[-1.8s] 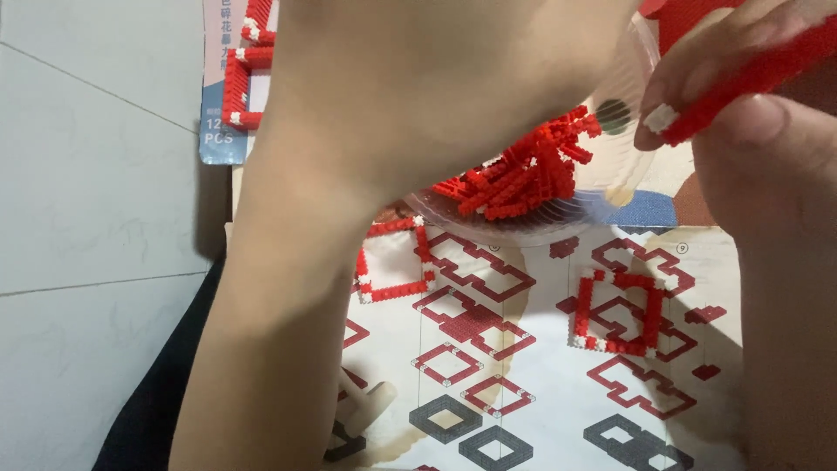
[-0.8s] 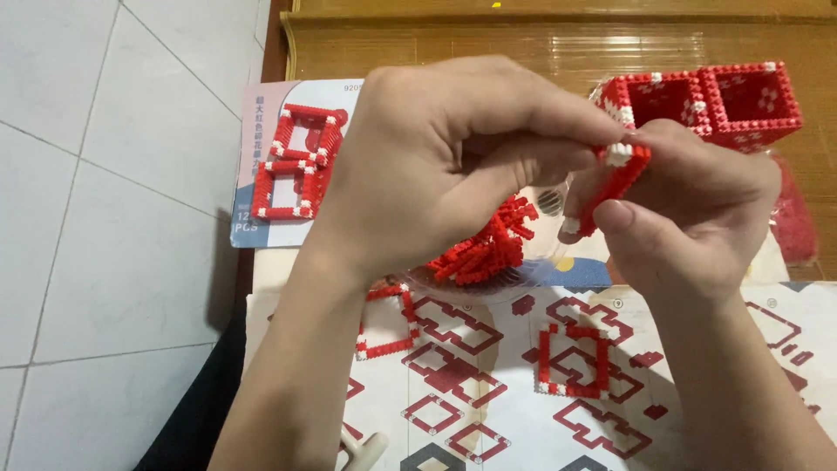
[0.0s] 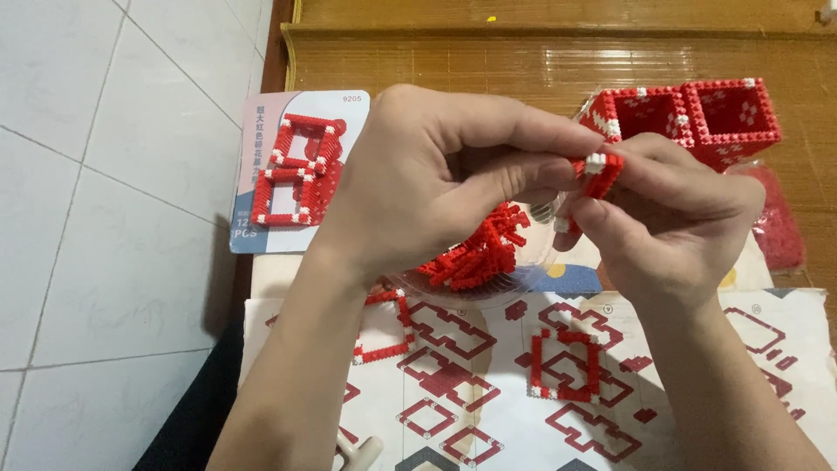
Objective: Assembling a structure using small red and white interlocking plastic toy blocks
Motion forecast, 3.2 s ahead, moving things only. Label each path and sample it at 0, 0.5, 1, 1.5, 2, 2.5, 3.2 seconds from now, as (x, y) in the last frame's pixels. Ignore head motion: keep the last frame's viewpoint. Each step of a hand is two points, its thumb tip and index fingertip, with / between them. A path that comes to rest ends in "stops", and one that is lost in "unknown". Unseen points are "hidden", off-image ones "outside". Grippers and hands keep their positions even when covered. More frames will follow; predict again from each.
red and white open block frame: (592, 186) (574, 194) (573, 162) (576, 163) (604, 169) (619, 132) (625, 149)
left hand: (546, 167)/(590, 143) (531, 173)/(576, 148) (546, 150)/(572, 134) (565, 159)/(566, 129) (589, 188)/(561, 151) (554, 172)/(581, 147) (543, 173)/(563, 156)
right hand: (574, 205)/(589, 157) (565, 203)/(580, 157) (557, 182)/(575, 143) (577, 171)/(583, 144) (632, 138)/(607, 140) (614, 142)/(612, 114) (578, 173)/(611, 155)

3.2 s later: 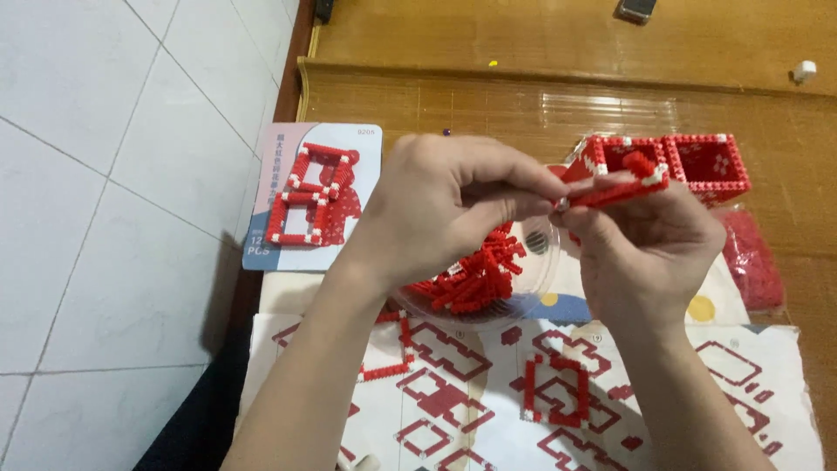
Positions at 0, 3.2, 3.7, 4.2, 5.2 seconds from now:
red and white open block frame: (612, 191) hidden hidden outside (537, 409)
small white plastic mallet: (358, 463) (358, 463) (358, 463) (358, 463) outside
left hand: (541, 208)/(559, 195) (550, 250)/(542, 234) (548, 256)/(539, 233) (593, 431)/(612, 417) outside/(334, 453)
right hand: (571, 210)/(599, 196) (635, 212)/(611, 188) unknown

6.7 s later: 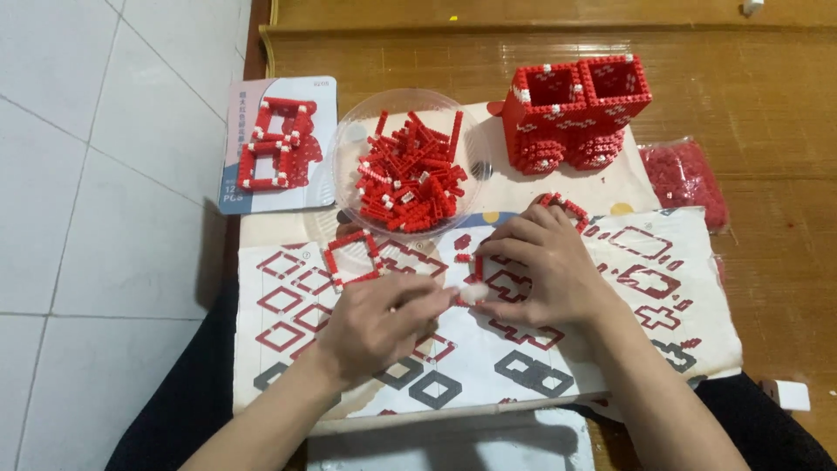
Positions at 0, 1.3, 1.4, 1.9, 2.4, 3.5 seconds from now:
red and white open block frame: (477, 272) (466, 263) (464, 265) (461, 261) (458, 252) (466, 253)
small white plastic mallet: (467, 294) (446, 273) (440, 269) (438, 276) (459, 276) (456, 274)
left hand: (444, 307)/(461, 298) (417, 289)/(430, 266) (415, 283)/(431, 266) (415, 287)/(431, 277) (429, 283)/(445, 271) (431, 288)/(444, 284)
right hand: (476, 312)/(479, 256) (474, 292)/(467, 242) (473, 302)/(466, 247) (471, 297)/(464, 245) (465, 292)/(468, 241) (469, 282)/(455, 236)

